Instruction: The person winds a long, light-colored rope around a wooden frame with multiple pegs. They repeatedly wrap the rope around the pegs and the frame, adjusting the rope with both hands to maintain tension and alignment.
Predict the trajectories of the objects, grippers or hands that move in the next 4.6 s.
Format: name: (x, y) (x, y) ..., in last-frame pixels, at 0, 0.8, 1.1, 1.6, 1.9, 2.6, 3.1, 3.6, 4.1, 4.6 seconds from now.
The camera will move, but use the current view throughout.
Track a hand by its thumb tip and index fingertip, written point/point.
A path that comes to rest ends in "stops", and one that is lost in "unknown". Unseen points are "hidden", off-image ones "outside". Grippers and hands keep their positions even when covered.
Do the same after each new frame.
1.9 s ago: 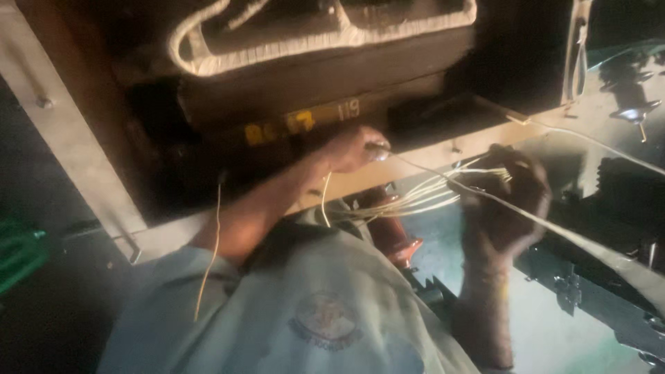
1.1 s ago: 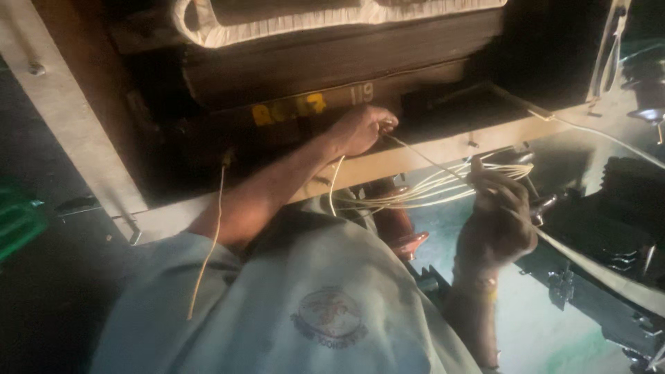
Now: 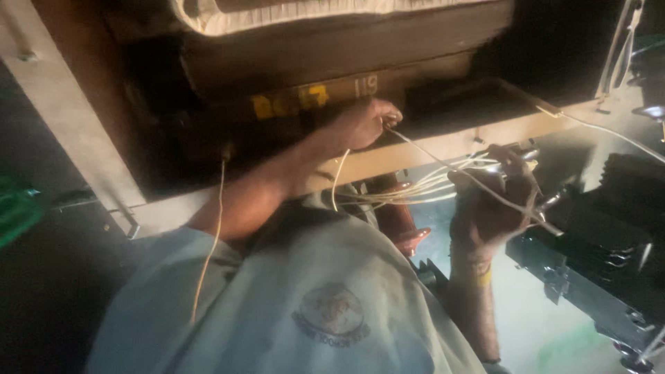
thin cream-colored lead wire: (462, 175) (447, 169) (472, 206) (447, 195) stops
thin cream-colored lead wire: (216, 239) (216, 239) (216, 239) (216, 239) (216, 239) (313, 354) (275, 347) (289, 259) (319, 282) (287, 319)
left hand: (383, 120)/(401, 120) (379, 118)/(401, 117) (401, 139)/(410, 122) outside (349, 293)/(354, 278) (251, 271)/(263, 260) (260, 175)/(262, 158) (260, 172)/(269, 164) (256, 183)/(261, 178) (265, 180)/(259, 171)
right hand: (457, 173)/(465, 174) (458, 169)/(462, 170) (460, 197)/(486, 179) (441, 344)/(436, 322) (408, 324)/(399, 307) (277, 279)/(274, 272) (274, 296)/(267, 283) (256, 183)/(257, 173) (263, 224)/(258, 225) (281, 240)/(284, 241)

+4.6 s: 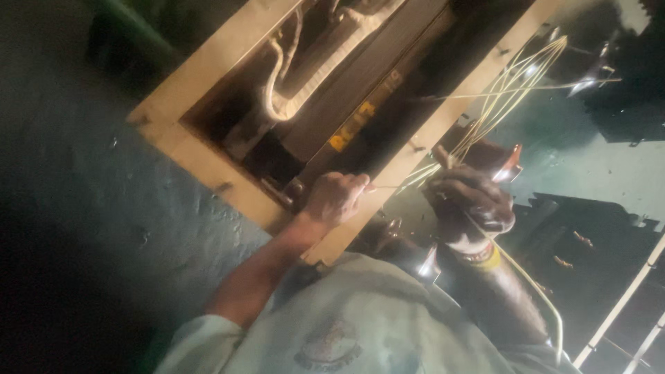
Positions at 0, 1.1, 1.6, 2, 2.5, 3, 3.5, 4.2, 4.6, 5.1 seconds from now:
thin cream-colored lead wire: (473, 220) (488, 204) (499, 203) (506, 208) (471, 213) (446, 181) (460, 181) (463, 181) (446, 183) (428, 181)
left hand: (370, 189)/(363, 186) (437, 239)/(445, 194) (438, 242)/(446, 195) (440, 241)/(446, 199) (397, 200)/(403, 181) (391, 194)/(394, 183) (382, 188)/(392, 179) (372, 190)/(384, 174) (372, 194)/(370, 175) (372, 208)/(356, 180)
right hand: (428, 189)/(432, 184) (477, 220)/(498, 197) (493, 231)/(500, 219) (480, 220)/(514, 194) (436, 210)/(441, 205) (446, 191)/(454, 182) (432, 180)/(438, 163) (445, 181)/(439, 170) (428, 184)/(430, 167) (409, 190)/(413, 175)

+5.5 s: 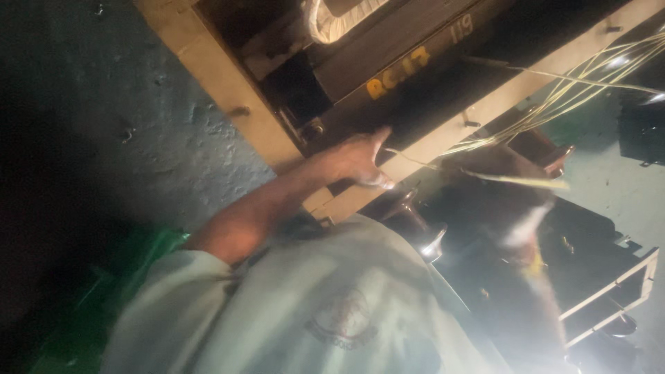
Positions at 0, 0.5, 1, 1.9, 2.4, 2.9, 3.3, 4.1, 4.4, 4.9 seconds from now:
thin cream-colored lead wire: (473, 173) (478, 173) (474, 180) (460, 145) (467, 154) (485, 136) (476, 173) (487, 183) (491, 174) (488, 173)
left hand: (392, 187)/(381, 125) (386, 191)/(375, 111) (381, 193)/(373, 114) (394, 171)/(395, 123) (388, 153)/(389, 152) (389, 151)/(389, 153) (387, 151)/(386, 154) (388, 156)/(393, 153) (391, 152)/(391, 151) (426, 157)/(431, 148)
right hand: (458, 178)/(467, 161) (449, 173)/(458, 158) (441, 181)/(449, 168) (392, 145)/(392, 141) (422, 153)/(423, 141) (433, 140)/(438, 132) (423, 138)/(417, 145) (478, 180)/(461, 173) (499, 171)/(501, 162) (500, 168)/(501, 164)

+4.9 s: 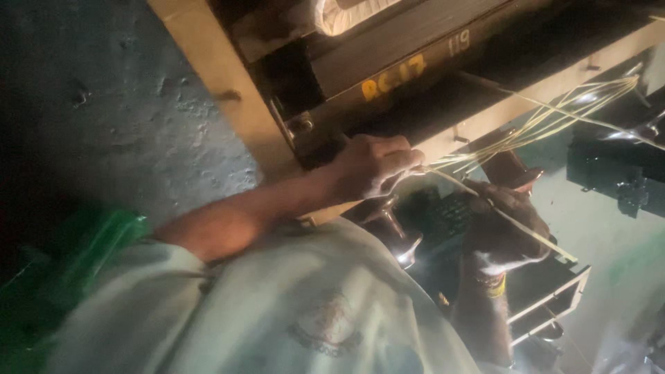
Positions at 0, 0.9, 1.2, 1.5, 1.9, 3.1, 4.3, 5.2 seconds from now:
thin cream-colored lead wire: (473, 192) (464, 187) (459, 193) (446, 187) (445, 192) (429, 171) (423, 170) (397, 166)
left hand: (413, 167)/(420, 159) (408, 169)/(425, 153) (421, 175)/(428, 158) (417, 172)/(431, 160) (422, 183)/(433, 166) (415, 168)/(429, 166) (336, 151)/(372, 138) (342, 144)/(342, 140)
right hand: (487, 190)/(488, 186) (478, 200)/(481, 188) (462, 199)/(475, 200) (452, 205)/(461, 203) (448, 207)/(456, 206) (460, 188)/(460, 190) (419, 164)/(436, 155) (416, 181)/(431, 176)

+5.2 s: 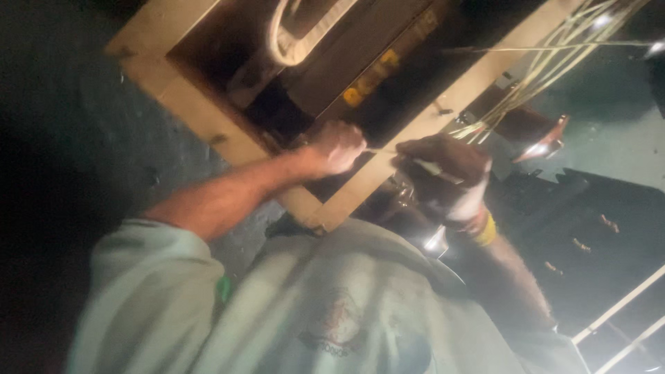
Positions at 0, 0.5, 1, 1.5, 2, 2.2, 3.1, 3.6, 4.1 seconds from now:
thin cream-colored lead wire: (395, 155) (371, 170) (295, 143) (308, 164) (312, 162) (323, 158) (412, 109) (460, 119) (465, 129)
metal cutting pliers: hidden hidden hidden hidden hidden outside (581, 49) (505, 161) (494, 155)
left hand: (349, 153)/(348, 149) (343, 166)/(346, 154) (319, 165)/(326, 145) (314, 160)/(306, 142) (319, 166)/(303, 145) (321, 143)/(302, 126) (413, 112)/(408, 95) (466, 127)/(475, 111) (469, 129)/(478, 126)
right hand: (395, 160)/(405, 151) (378, 180)/(392, 171) (359, 185)/(363, 165) (441, 216)/(453, 179) (655, 19)/outside outside unknown

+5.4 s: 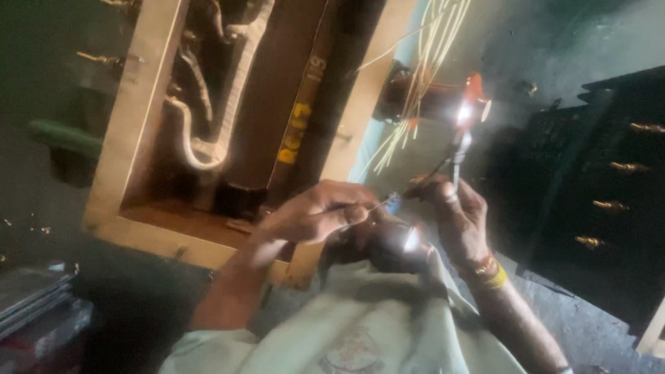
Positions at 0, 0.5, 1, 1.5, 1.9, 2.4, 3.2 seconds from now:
thin cream-colored lead wire: (390, 50) (390, 50) outside (424, 9) (429, 21) (420, 41) (406, 49)
thin cream-colored lead wire: (359, 215) (330, 211) (302, 206) (302, 206) (302, 206) hidden hidden
metal cutting pliers: (421, 187) (499, 167) (543, 116) (479, 13) (474, 17) (475, 35) outside
left hand: (366, 210)/(378, 214) (396, 204)/(401, 184) outside (434, 6)/outside (454, 20)/outside (484, 25)/(462, 10) (420, 42)/(427, 38)
right hand: (442, 188)/(419, 190) (497, 184)/(487, 177) (538, 136)/(549, 142) (477, 56)/(489, 40) (473, 54)/(480, 27) (487, 63)/(490, 44) (449, 27)/(444, 21)

